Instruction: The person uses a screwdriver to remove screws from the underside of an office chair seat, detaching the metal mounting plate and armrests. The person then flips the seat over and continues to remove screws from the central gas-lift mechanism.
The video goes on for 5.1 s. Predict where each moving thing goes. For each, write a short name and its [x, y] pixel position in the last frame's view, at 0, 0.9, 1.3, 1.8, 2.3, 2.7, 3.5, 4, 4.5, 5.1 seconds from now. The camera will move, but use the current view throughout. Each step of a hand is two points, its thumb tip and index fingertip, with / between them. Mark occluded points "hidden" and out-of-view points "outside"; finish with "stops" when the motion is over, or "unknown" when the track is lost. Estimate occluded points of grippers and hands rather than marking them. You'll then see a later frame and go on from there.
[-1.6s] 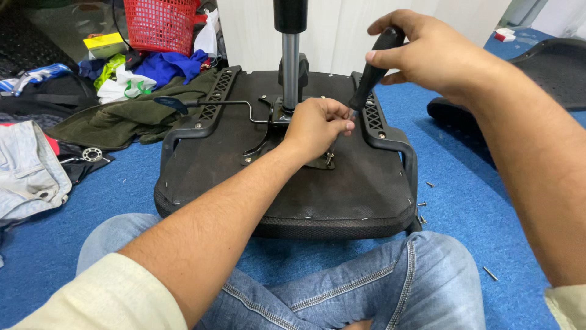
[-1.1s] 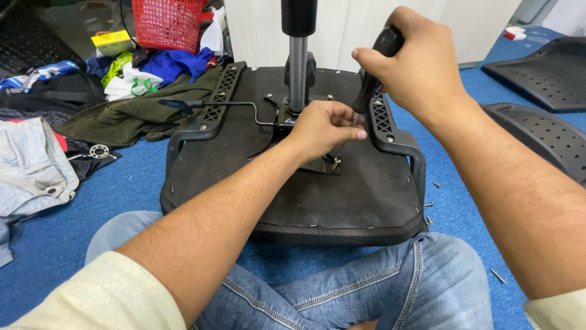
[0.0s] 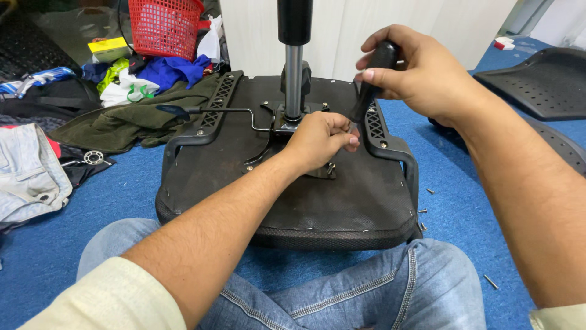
left hand: [354, 138]/[356, 138] [356, 139]/[358, 133] [352, 143]/[358, 142] [351, 146]/[350, 142] [350, 151]/[350, 141] [349, 145]/[356, 142] [349, 150]/[351, 143] [346, 146]/[347, 142] [348, 141]/[341, 143] [350, 149]/[348, 147]
right hand: [364, 73]/[363, 49] [349, 67]/[377, 53] [363, 72]/[352, 43] [362, 80]/[386, 69] [355, 65]/[380, 60] [363, 77]/[375, 76] [360, 63]/[392, 59] [368, 78]/[363, 65] [350, 78]/[360, 63] [356, 77]/[400, 75]

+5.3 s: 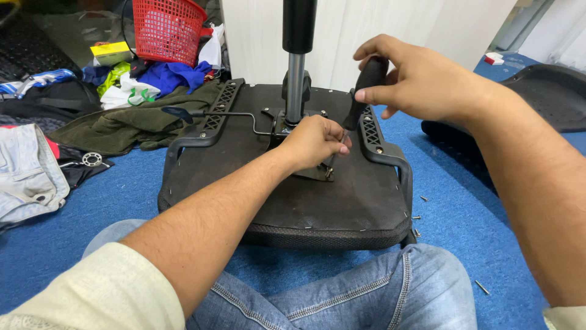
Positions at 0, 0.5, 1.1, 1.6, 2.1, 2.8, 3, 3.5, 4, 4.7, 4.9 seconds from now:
left hand: [345, 148]/[337, 150] [346, 151]/[346, 148] [347, 154]/[345, 146] [346, 148]/[348, 145] [342, 150]/[341, 147] stops
right hand: [355, 97]/[358, 65] [353, 71]/[390, 67] [352, 75]/[380, 80] [361, 84]/[370, 78] [367, 90]/[355, 67] [345, 82]/[377, 75] [356, 85]/[372, 80] [346, 75]/[374, 71] [360, 90]/[366, 80] [356, 89]/[364, 81] [345, 78]/[375, 75]

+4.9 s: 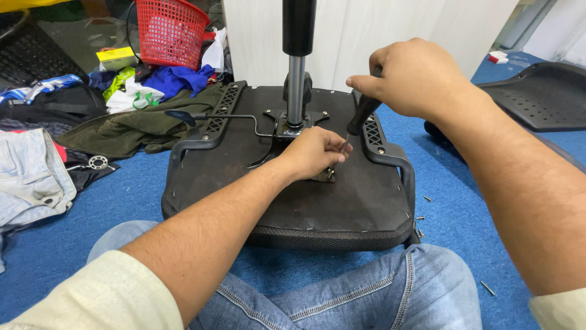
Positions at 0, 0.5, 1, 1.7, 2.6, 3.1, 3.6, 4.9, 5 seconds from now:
right hand: [350, 83]/[380, 79] [360, 100]/[372, 90] [373, 107]/[372, 77] [366, 101]/[370, 85] [366, 100]/[367, 89] [366, 108]/[362, 76] [358, 89]/[388, 90] [362, 72]/[390, 77] [357, 82]/[390, 80]

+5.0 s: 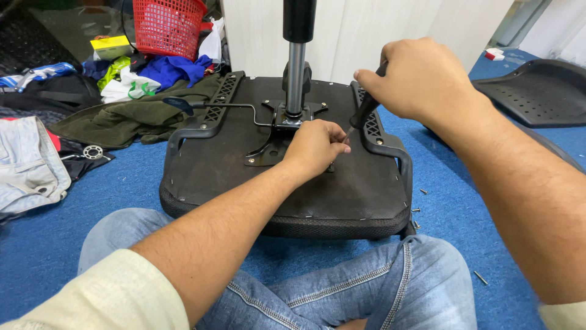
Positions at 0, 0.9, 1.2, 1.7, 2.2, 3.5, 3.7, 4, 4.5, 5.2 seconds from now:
right hand: [360, 74]/[393, 73] [359, 84]/[371, 75] [360, 85]/[381, 81] [366, 83]/[364, 63] [369, 78]/[388, 71] [376, 86]/[384, 77] [378, 95]/[372, 81] [356, 78]/[388, 82] [371, 91]/[380, 87] [370, 96]/[369, 80]

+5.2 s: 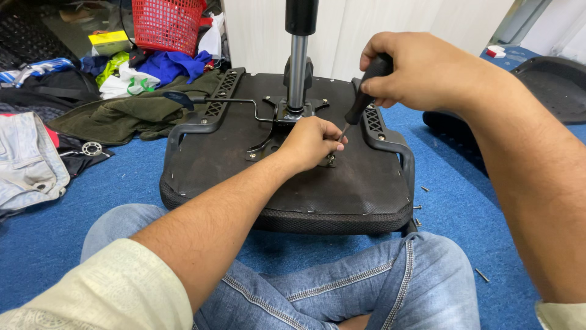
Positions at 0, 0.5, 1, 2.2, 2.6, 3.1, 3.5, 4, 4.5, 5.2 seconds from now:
left hand: [342, 148]/[341, 147] [343, 147]/[342, 143] [349, 147]/[346, 138] [343, 138]/[343, 132] [347, 139]/[343, 137] [351, 145]/[345, 133] [345, 140]/[343, 132] [347, 137]/[341, 131] [345, 132]/[346, 127] [344, 134]/[347, 130]
right hand: [367, 87]/[367, 71] [361, 75]/[377, 76] [365, 61]/[393, 79] [355, 76]/[374, 74] [359, 82]/[361, 73] [358, 66]/[408, 75] [369, 86]/[369, 69] [350, 63]/[388, 70] [357, 74]/[387, 75] [363, 81]/[382, 72]

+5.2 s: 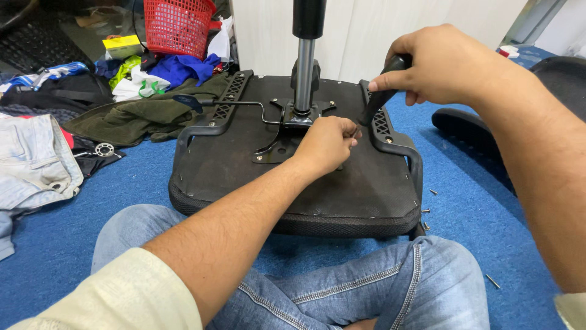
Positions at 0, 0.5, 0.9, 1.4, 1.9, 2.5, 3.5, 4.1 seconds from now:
left hand: [357, 139]/[360, 135] [359, 147]/[358, 142] [357, 153]/[354, 143] [355, 147]/[354, 143] [359, 149]/[357, 143] [358, 150]/[356, 141] [362, 144]/[356, 140] [361, 142]/[356, 140]
right hand: [378, 86]/[397, 77] [374, 93]/[373, 67] [357, 75]/[389, 80] [378, 97]/[377, 79] [373, 81]/[408, 88] [361, 74]/[404, 73] [373, 89]/[388, 72] [366, 75]/[407, 90]

